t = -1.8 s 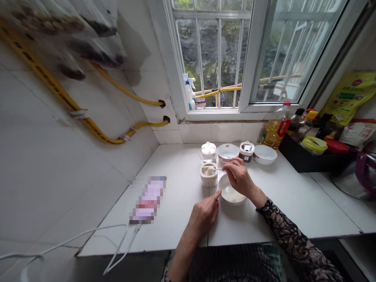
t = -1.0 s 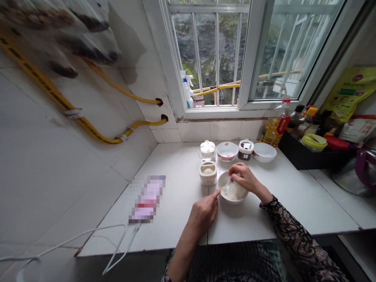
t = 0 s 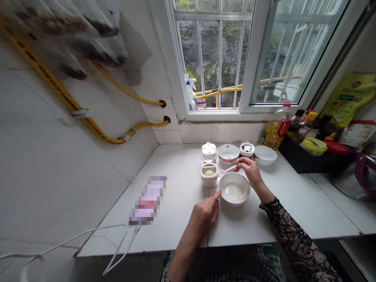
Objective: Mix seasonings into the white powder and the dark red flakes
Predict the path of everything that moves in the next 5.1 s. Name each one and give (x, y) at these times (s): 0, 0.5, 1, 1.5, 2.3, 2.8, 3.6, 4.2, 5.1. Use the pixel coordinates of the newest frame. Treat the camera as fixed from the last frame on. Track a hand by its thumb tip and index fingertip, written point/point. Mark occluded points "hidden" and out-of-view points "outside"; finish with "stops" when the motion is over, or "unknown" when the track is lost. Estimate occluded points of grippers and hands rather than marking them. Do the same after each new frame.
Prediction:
small white plastic spoon: (229, 169) (218, 165) (230, 182) (228, 183) (232, 182) (233, 174) (230, 165) (232, 184) (221, 162)
right hand: (238, 164)/(236, 164) (231, 166)/(227, 168) (237, 172)/(234, 174) (235, 174)/(231, 177) (238, 173)/(237, 174) (242, 167)/(240, 167) (240, 160)/(239, 161) (238, 176)/(235, 178) (233, 162)/(231, 163)

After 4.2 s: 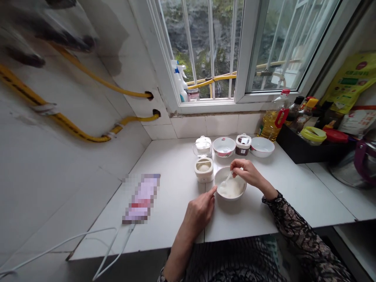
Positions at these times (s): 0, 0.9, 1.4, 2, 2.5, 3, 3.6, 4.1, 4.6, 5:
small white plastic spoon: (228, 179) (216, 156) (222, 158) (231, 177) (229, 179) (232, 173) (211, 161) (230, 167) (226, 180) (229, 175)
right hand: (235, 170)/(232, 172) (228, 156)/(226, 157) (233, 154)/(231, 155) (236, 168)/(234, 173) (236, 170)/(233, 175) (239, 164)/(238, 165) (222, 160)/(216, 164) (237, 160)/(235, 163) (232, 170)/(229, 174) (235, 165)/(233, 168)

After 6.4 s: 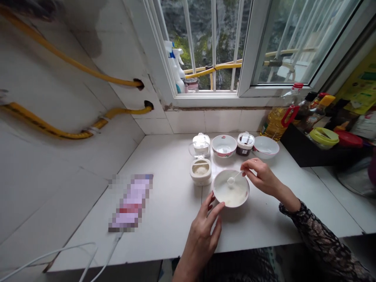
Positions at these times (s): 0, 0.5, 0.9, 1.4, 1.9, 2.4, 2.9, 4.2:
small white plastic spoon: (236, 177) (235, 184) (231, 185) (236, 181) (215, 160) (229, 164) (229, 185) (221, 164)
left hand: (216, 217)/(225, 203) (213, 209)/(221, 199) (213, 214)/(223, 204) (214, 215)/(226, 205) (213, 215)/(226, 205) (214, 215)/(226, 204) (214, 215)/(226, 204) (215, 220)/(226, 210)
right hand: (246, 169)/(242, 172) (244, 175)/(240, 180) (241, 176)/(237, 181) (247, 171)/(245, 173) (227, 158)/(223, 160) (241, 156)/(239, 158) (237, 176)/(233, 180) (236, 162)/(232, 164)

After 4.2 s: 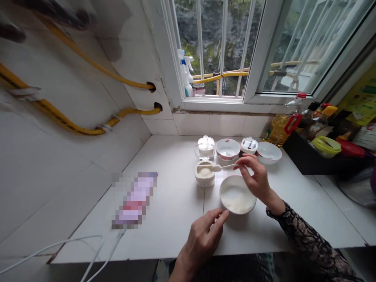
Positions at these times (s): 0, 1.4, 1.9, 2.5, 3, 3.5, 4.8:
small white plastic spoon: (226, 166) (226, 162) (225, 166) (235, 184) (235, 187) (237, 187) (227, 163)
right hand: (241, 165)/(237, 167) (239, 159)/(238, 160) (239, 163)/(236, 164) (242, 179)/(239, 183) (245, 177)/(243, 180) (247, 176)/(244, 178) (238, 159)/(238, 160)

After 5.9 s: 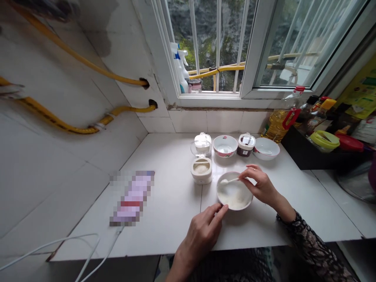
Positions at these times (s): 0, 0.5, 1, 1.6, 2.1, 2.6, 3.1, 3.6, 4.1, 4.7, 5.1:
small white plastic spoon: (231, 181) (229, 187) (230, 187) (235, 184) (224, 162) (219, 161) (231, 186) (232, 183) (231, 173) (215, 162) (232, 177)
right hand: (241, 178)/(239, 182) (238, 180)/(237, 185) (237, 179)/(234, 183) (244, 175)/(243, 176) (234, 156)/(234, 156) (232, 158)/(229, 159) (238, 177)/(234, 181) (241, 173)/(239, 174) (241, 164)/(239, 165) (227, 159)/(224, 161) (241, 174)/(238, 177)

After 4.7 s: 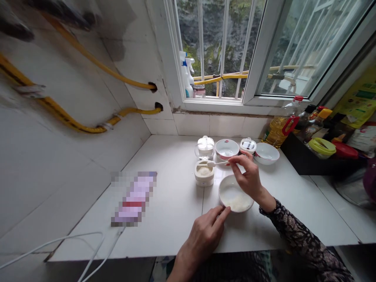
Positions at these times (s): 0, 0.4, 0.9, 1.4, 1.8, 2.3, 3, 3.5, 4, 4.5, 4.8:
small white plastic spoon: (219, 164) (235, 180) (232, 190) (237, 183) (234, 194) (239, 188) (233, 170) (216, 164) (234, 170) (233, 192) (235, 189)
right hand: (232, 162)/(229, 164) (243, 177)/(240, 180) (240, 183)/(238, 187) (244, 179)/(241, 183) (242, 186)/(240, 194) (249, 180)/(247, 182) (245, 165)/(244, 166) (228, 166)/(223, 169) (245, 167)/(244, 167) (242, 184)/(239, 189) (244, 181)/(241, 184)

